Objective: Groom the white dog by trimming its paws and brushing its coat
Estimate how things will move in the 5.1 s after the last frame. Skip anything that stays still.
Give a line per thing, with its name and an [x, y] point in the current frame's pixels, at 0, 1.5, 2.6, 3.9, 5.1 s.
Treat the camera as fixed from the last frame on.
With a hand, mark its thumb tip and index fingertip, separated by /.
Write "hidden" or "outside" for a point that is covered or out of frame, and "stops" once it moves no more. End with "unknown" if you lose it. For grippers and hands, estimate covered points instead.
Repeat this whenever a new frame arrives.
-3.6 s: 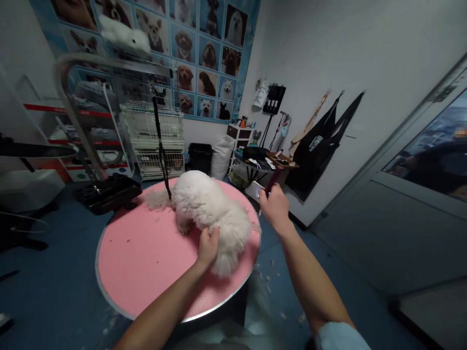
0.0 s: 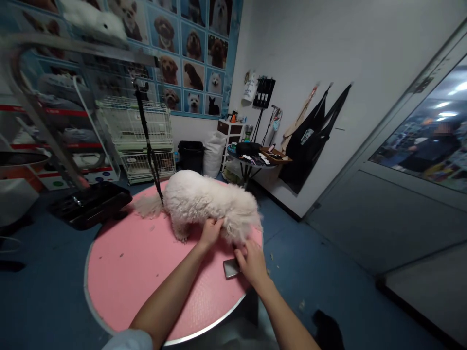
slicker brush with red handle: [234, 263] [236, 247] stops
fluffy white dog: [208, 202] [205, 184] [205, 186] [206, 183] [205, 182]
left hand: [223, 219]/[223, 225] [221, 186]/[223, 187] [229, 192]/[230, 193] [219, 185]/[222, 189] [224, 187]/[226, 191]
right hand: [236, 250]/[234, 247] [231, 190]/[228, 190] [235, 191]/[237, 194] [234, 187]/[233, 188] [231, 189]/[232, 191]

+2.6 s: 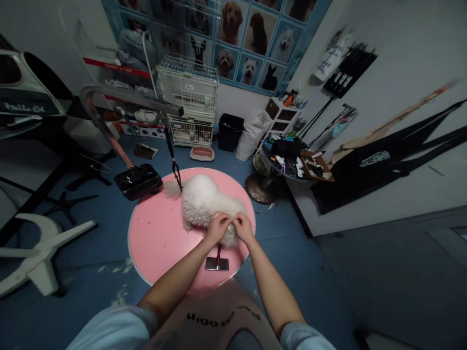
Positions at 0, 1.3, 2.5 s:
left hand: [227, 219]/[228, 219] [221, 209]/[223, 214] [223, 214]/[224, 217]

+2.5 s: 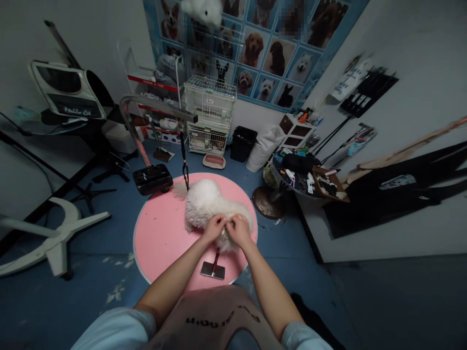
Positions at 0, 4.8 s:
slicker brush with red handle: [215, 265] [219, 200]
fluffy white dog: [213, 207] [195, 225]
left hand: [225, 219]/[226, 222] [198, 244]/[201, 237]
right hand: [230, 223]/[230, 225] [207, 203]/[215, 201]

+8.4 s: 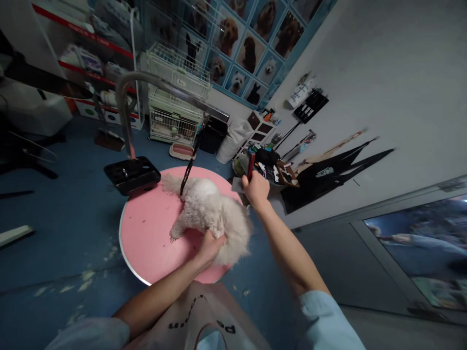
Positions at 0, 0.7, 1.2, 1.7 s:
slicker brush with red handle: [246, 178] [224, 210] [252, 195] [241, 189]
right hand: [238, 182]/[241, 184] [236, 196]/[240, 197] [246, 196]/[250, 198] [237, 194]/[241, 194]

